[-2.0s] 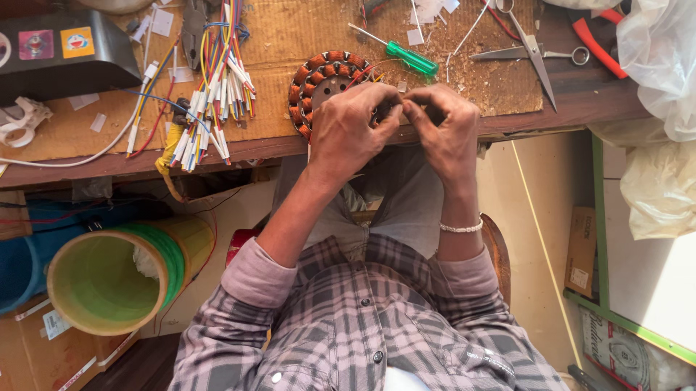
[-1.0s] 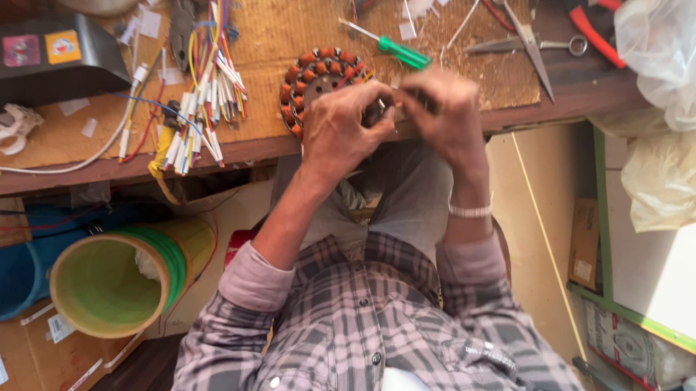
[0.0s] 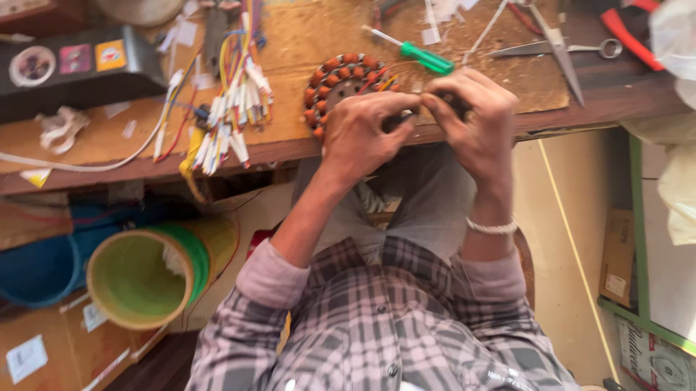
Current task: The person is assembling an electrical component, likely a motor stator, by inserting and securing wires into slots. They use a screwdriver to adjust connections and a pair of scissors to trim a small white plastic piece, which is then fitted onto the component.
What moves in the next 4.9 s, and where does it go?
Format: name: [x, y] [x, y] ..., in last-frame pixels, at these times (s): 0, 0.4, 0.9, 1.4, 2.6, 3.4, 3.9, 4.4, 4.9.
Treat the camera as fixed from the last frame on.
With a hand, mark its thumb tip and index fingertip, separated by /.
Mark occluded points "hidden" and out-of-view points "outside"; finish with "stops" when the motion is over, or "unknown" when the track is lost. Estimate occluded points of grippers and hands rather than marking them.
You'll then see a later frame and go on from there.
left hand: [414, 125]/[413, 104] [414, 121]/[415, 99] [413, 115]/[414, 98] stops
right hand: [427, 105]/[434, 98] [430, 109]/[438, 98] [421, 99]/[430, 92] [419, 87]/[428, 82] [418, 127]/[422, 115] [425, 100]/[432, 92] [423, 119]/[426, 110] [417, 95]/[421, 86] [418, 121]/[422, 112]

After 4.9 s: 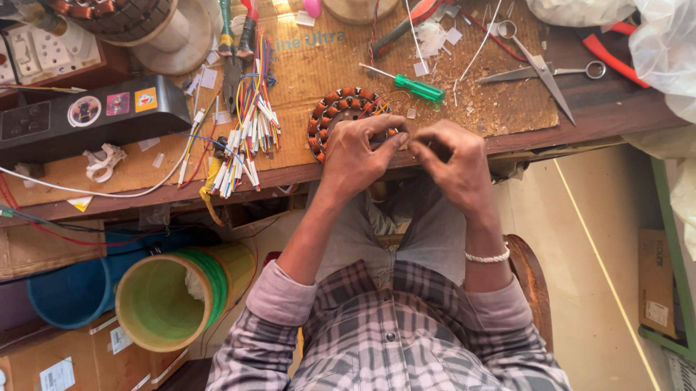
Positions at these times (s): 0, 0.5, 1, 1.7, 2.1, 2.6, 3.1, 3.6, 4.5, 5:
copper-wound stator with coloured lead wires: [349, 127] [353, 128] [351, 126] [347, 125] [348, 125] [353, 120] [348, 141] [355, 145] [349, 110] [349, 110]
steel scissors: [541, 70] [541, 70] [541, 70] [541, 70] [541, 70] [541, 70] [541, 70] [527, 131] [405, 210] [414, 235]
left hand: [404, 137]/[402, 122] [406, 137]/[404, 124] [407, 137]/[406, 122] [405, 139]/[401, 123] [401, 140]/[400, 122] [404, 135]/[402, 121] [372, 149]/[372, 129] [341, 119]/[339, 114] [421, 212]/[429, 192] [428, 210]/[425, 187]
right hand: [411, 146]/[415, 137] [412, 132]/[415, 124] [413, 115]/[416, 108] [409, 146]/[412, 137] [410, 147]/[412, 137] [511, 98]/[512, 98] [545, 83]/[533, 67] [523, 154]/[535, 103] [420, 234]/[417, 214] [403, 261]/[393, 235]

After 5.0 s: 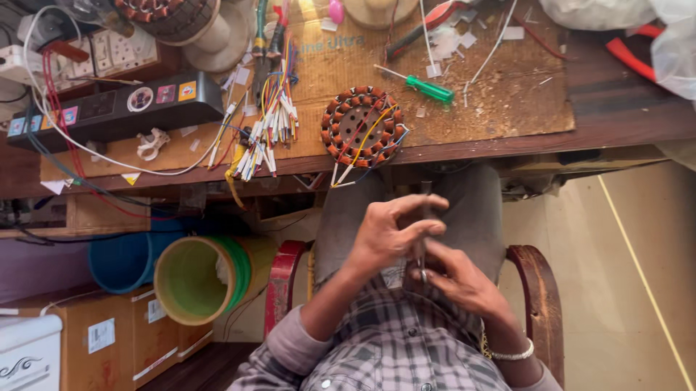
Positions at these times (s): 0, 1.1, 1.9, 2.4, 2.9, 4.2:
copper-wound stator with coloured lead wires: [362, 127] [365, 137] stops
steel scissors: [422, 241] [410, 192] [409, 188] [437, 188] [439, 193] [433, 175]
left hand: [438, 218]/[438, 198] [403, 153]/[402, 144] [399, 156]/[398, 147] [398, 142]/[395, 125] [405, 129]/[402, 110] [410, 129]/[406, 119]
right hand: [417, 271]/[410, 245] [395, 239]/[398, 214] [396, 234]/[404, 211] [420, 237]/[421, 222] [426, 242]/[431, 216] [433, 222]/[438, 209]

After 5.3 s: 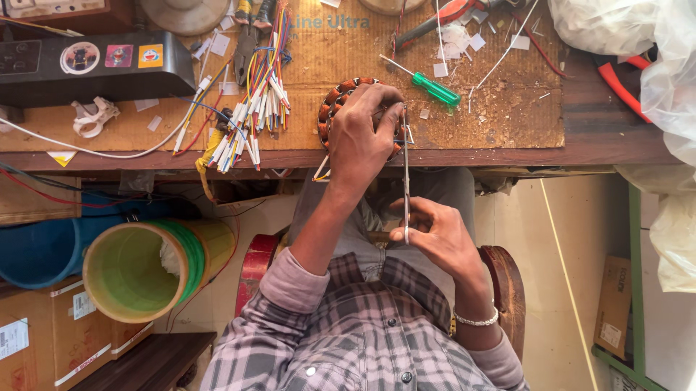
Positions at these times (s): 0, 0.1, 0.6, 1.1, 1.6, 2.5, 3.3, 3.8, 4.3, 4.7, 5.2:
steel scissors: [407, 182] [406, 182] [410, 158] [417, 152] [577, 120] [551, 78] hidden hidden [574, 115] [574, 103] [569, 93]
cream plastic spool: [391, 4] [391, 4] [391, 4] [391, 4] [391, 4] [391, 4] [391, 4] [391, 4] [391, 4] [391, 4] outside
bundle of coloured wires with white sleeves: [259, 100] [259, 100] [259, 100] [259, 100] [259, 100] [259, 106] hidden hidden [251, 138] stops
pliers with green and red handles: [250, 26] [250, 26] [250, 26] [250, 26] [250, 26] outside [299, 57] [288, 58] [275, 58] stops
left hand: [400, 105]/[397, 99] [400, 107]/[396, 99] [403, 115]/[403, 99] [402, 111]/[401, 100] [325, 88]/[321, 79] [287, 4]/outside [326, 94]/[320, 72] [336, 135]/[334, 121] [279, 60]/[275, 61] outside outside
right hand: [393, 234]/[396, 209] [393, 234]/[396, 209] [394, 205]/[399, 182] [402, 201]/[411, 185] [572, 170]/[604, 157] [578, 92]/[582, 89] unknown

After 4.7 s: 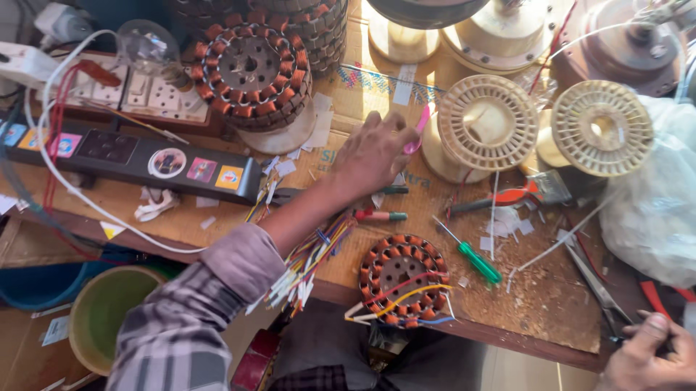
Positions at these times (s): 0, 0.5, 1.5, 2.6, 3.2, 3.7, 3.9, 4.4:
copper-wound stator with coloured lead wires: [403, 279] [403, 279] [403, 279] [403, 279] [415, 274] [441, 76] [435, 38] [419, 49]
steel scissors: [601, 293] [601, 296] [602, 302] [621, 282] [606, 291] [605, 271] [605, 279] [616, 286]
cream plastic spool: [482, 128] [491, 128] [454, 114] [406, 111] stops
pink plastic spoon: [418, 133] [395, 162] stops
left hand: [401, 160]/[409, 140] [467, 117]/[454, 91] [415, 107]/[410, 98] [422, 309]/[418, 251] [439, 331]/[446, 247] [467, 150]/[452, 31] [457, 103]/outside [433, 114]/[436, 3]
right hand: [652, 327]/[652, 328] [658, 329]/[641, 325] [656, 331]/[651, 326] [663, 333]/[647, 328] [645, 323]/[626, 316] [632, 314]/[614, 308] [638, 314]/[619, 308] [660, 319]/[644, 315]

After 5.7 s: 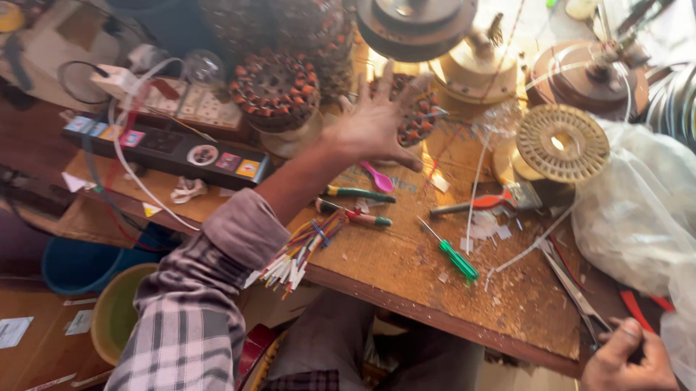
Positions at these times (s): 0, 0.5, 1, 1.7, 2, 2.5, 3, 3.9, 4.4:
copper-wound stator with coloured lead wires: [402, 109] [410, 118] [410, 118] [400, 117] [392, 117] [399, 115] [401, 121] [379, 133] [379, 133]
steel scissors: [580, 301] [586, 320] stops
left hand: [416, 164]/[425, 74] [404, 165]/[427, 84] [398, 166]/[429, 81] [371, 164]/[359, 112] [347, 123]/[346, 114] [355, 99]/[371, 97] [355, 107]/[367, 102] unknown
right hand: [632, 336]/[615, 337] [636, 352]/[622, 351] [640, 351]/[625, 350] [636, 350]/[621, 351] [642, 350]/[627, 347] [458, 144]/[467, 149] [440, 96]/[451, 92] [505, 225]/[500, 234] [318, 293]/[312, 269]

